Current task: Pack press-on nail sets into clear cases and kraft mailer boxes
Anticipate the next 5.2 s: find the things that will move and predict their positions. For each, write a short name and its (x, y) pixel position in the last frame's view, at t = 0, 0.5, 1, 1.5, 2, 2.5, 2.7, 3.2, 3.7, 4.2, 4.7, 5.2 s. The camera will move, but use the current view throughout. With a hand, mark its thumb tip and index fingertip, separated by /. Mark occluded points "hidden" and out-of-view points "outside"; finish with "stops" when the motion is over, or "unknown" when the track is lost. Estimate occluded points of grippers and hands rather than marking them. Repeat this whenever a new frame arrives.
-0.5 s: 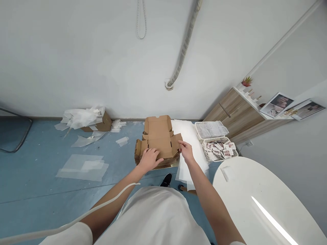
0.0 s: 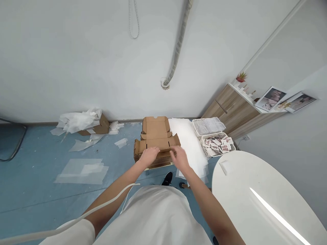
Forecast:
kraft cardboard mailer box: (157, 135) (163, 137) (174, 143) (216, 177) (252, 214) (258, 231) (256, 229) (255, 226) (252, 224) (253, 228) (249, 221) (245, 218)
left hand: (159, 152)/(157, 154) (162, 156)/(165, 157) (169, 155)/(161, 140) (202, 180)/(196, 156) (237, 205)/(230, 186) (238, 209)/(234, 208) (237, 205)/(234, 203) (231, 228)/(239, 226) (233, 217)/(239, 222) (232, 218)/(248, 219) (227, 215)/(237, 201) (228, 203)/(226, 198)
right hand: (171, 152)/(169, 147) (181, 146)/(184, 142) (197, 155)/(196, 150) (240, 206)/(235, 201) outside outside outside outside outside/(267, 243) outside unknown

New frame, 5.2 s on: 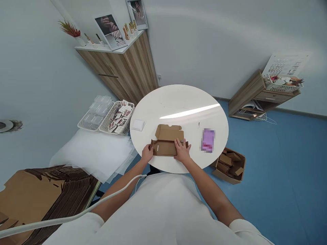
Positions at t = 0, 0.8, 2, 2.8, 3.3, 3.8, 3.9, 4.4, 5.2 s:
kraft cardboard mailer box: (168, 142) (168, 141) (167, 142) (167, 144) (171, 140) (173, 137) (173, 137) stops
left hand: (153, 148)/(153, 145) (158, 151)/(156, 150) (163, 160)/(158, 140) (164, 161)/(159, 142) (165, 153)/(158, 141) unknown
right hand: (175, 158)/(175, 140) (173, 161)/(173, 141) (181, 151)/(186, 143) (179, 153)/(180, 152) (178, 150)/(183, 148) unknown

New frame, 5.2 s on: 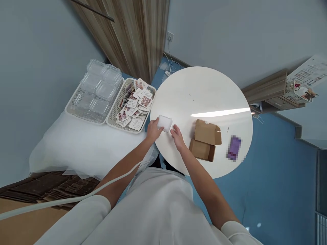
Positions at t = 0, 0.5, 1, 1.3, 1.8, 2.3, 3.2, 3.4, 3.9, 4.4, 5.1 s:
kraft cardboard mailer box: (205, 142) (205, 142) (205, 142) (205, 142) (205, 142) (207, 141) (204, 155) (203, 156) (197, 156) (195, 154) (199, 158)
white foam-wrapped nail case: (165, 123) (171, 138) (191, 142) (197, 146) (195, 144) (193, 146) (193, 146) (193, 146) hidden hidden hidden
left hand: (163, 127)/(159, 118) (167, 138)/(166, 135) (191, 148)/(187, 141) (199, 151)/(198, 148) (198, 150)/(198, 146) (198, 132)/(198, 135) (192, 140)/(197, 148) (195, 142)/(195, 149) (190, 155)/(187, 146) (186, 157)/(186, 149) (192, 155)/(190, 152)
right hand: (172, 130)/(175, 125) (176, 142)/(178, 136) (202, 153)/(203, 145) (209, 157)/(208, 151) (208, 155)/(207, 148) (226, 139)/(214, 136) (232, 153)/(215, 151) (221, 154)/(213, 154) (210, 161)/(212, 153) (204, 163)/(207, 156) (217, 163)/(211, 167)

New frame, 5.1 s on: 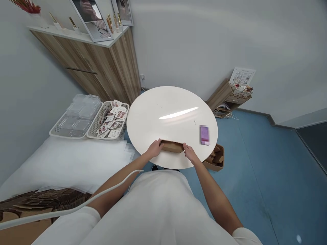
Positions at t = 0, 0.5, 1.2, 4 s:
kraft cardboard mailer box: (172, 146) (173, 146) (172, 147) (245, 150)
left hand: (164, 145)/(163, 144) (163, 145)/(164, 138) (164, 142)/(163, 139) (234, 157)/(227, 153)
right hand: (184, 144)/(183, 150) (184, 142)/(186, 149) (184, 145)/(182, 144) unknown

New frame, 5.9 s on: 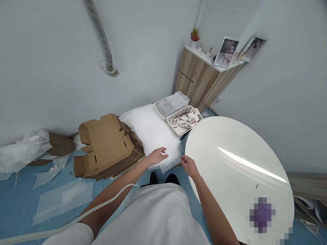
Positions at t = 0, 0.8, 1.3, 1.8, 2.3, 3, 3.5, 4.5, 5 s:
white card of dark pink press-on nails: hidden (175, 119) (175, 120) (176, 119) (181, 134) (210, 180) (235, 196) (230, 185) (201, 161)
left hand: (169, 155)/(167, 150) (176, 123)/(174, 121) unknown
right hand: (182, 161)/(180, 156) (181, 128)/(180, 127) (177, 125)/(177, 123) (177, 124)/(179, 122) (180, 141)/(185, 139) (213, 187)/(216, 177) (228, 205)/(238, 193) (228, 195)/(235, 183) (200, 168)/(206, 160)

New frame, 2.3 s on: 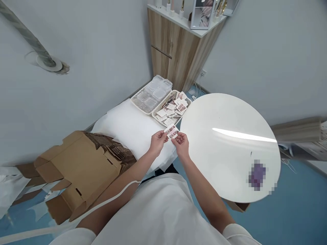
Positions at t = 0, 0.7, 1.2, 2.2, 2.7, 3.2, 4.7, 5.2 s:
white card of dark pink press-on nails: (172, 132) (212, 173) (237, 178) (231, 167) (199, 149) (193, 146) (189, 130) (189, 129)
left hand: (168, 133)/(168, 134) (209, 167)/(209, 165) (236, 172)/(233, 161) (225, 172)/(229, 158) (194, 152)/(199, 142) (187, 150)/(190, 140) (186, 134)/(186, 128) (186, 136)/(186, 130)
right hand: (173, 140)/(178, 134) (216, 178)/(217, 165) (232, 186)/(239, 172) (230, 176)/(235, 162) (199, 156)/(203, 146) (191, 154)/(200, 145) (187, 141)/(194, 132) (192, 146)/(198, 138)

